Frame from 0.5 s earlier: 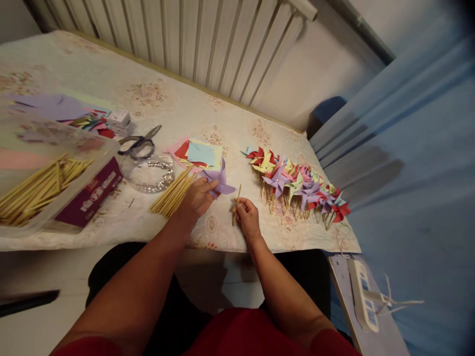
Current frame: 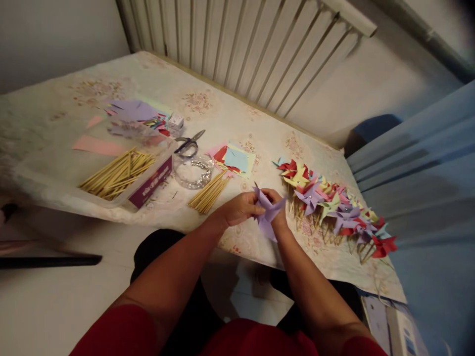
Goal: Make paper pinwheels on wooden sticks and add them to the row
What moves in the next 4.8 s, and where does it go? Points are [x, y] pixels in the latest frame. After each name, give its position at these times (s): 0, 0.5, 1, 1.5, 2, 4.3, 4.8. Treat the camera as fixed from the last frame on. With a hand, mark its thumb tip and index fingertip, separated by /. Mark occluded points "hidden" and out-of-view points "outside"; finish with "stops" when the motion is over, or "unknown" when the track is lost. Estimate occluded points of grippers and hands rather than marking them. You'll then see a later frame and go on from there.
purple paper pinwheel: [269, 212] [267, 237] [268, 233] [270, 229] [269, 226] [267, 250] [247, 231]
thin wooden stick: [240, 200] [213, 187] hidden hidden hidden hidden hidden
left hand: [267, 214]/[270, 207] [267, 236]/[267, 229] [267, 234]/[267, 225] [271, 230]/[268, 220] [267, 227]/[268, 217] [265, 250]/[262, 241] [251, 233]/[247, 225]
right hand: [262, 196]/[259, 193] [218, 189]/[210, 191] [214, 188]/[209, 189] [212, 190]/[209, 191] [212, 191]/[211, 193] unknown

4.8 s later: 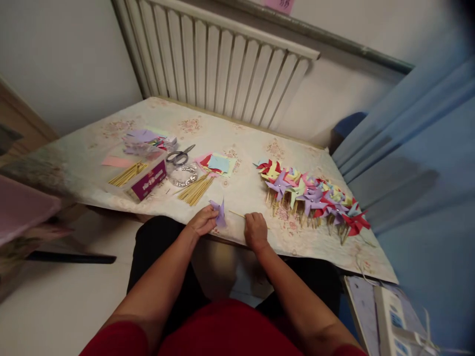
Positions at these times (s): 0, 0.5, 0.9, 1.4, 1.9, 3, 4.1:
thin wooden stick: [241, 216] [249, 220] stops
right hand: [248, 220]/[245, 220] [259, 227]/[257, 228] stops

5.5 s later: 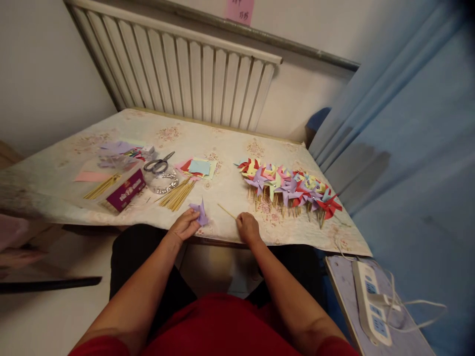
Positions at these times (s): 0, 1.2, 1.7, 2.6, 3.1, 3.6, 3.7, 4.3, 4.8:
thin wooden stick: [232, 215] [245, 206] stops
right hand: [239, 219]/[238, 221] [247, 212]/[246, 215] stops

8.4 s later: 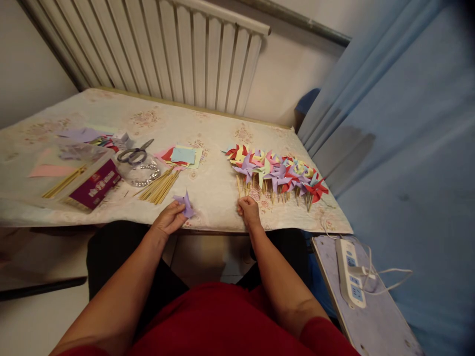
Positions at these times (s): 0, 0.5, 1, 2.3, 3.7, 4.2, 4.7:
thin wooden stick: [240, 197] [240, 196] [240, 196] [237, 199] [240, 204] stops

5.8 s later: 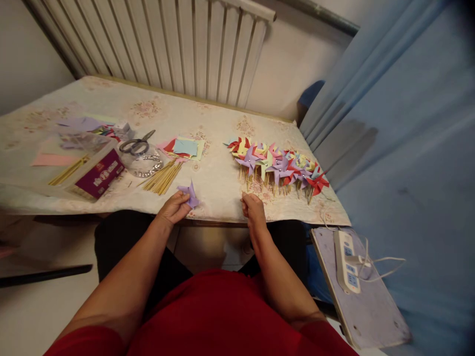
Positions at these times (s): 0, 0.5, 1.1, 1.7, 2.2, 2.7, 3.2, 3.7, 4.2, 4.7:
purple paper pinwheel: [191, 195] [196, 190] [202, 174] [204, 176] [205, 177] [205, 177] [205, 178] [204, 181] [200, 181] [198, 181]
thin wooden stick: [244, 201] [240, 199] [233, 195] [232, 197] [229, 196] [229, 196] [229, 197] [216, 194] [208, 193] [204, 189]
left hand: [193, 195]/[192, 190] [198, 191]/[198, 185] [202, 175]/[205, 170] [202, 175]/[208, 172] [204, 178]/[210, 173] [204, 177]/[210, 173] [203, 179]/[210, 174] [203, 181]/[207, 181] [202, 181]/[204, 182] [200, 181]/[201, 183]
right hand: [243, 193]/[244, 201] [239, 192]/[240, 199] [232, 189]/[232, 192] [229, 186]/[230, 184] [226, 182]/[228, 184] [227, 183]/[228, 185] [226, 185]/[229, 181] [213, 184]/[217, 183] [205, 183]/[209, 185] [201, 183]/[205, 186]

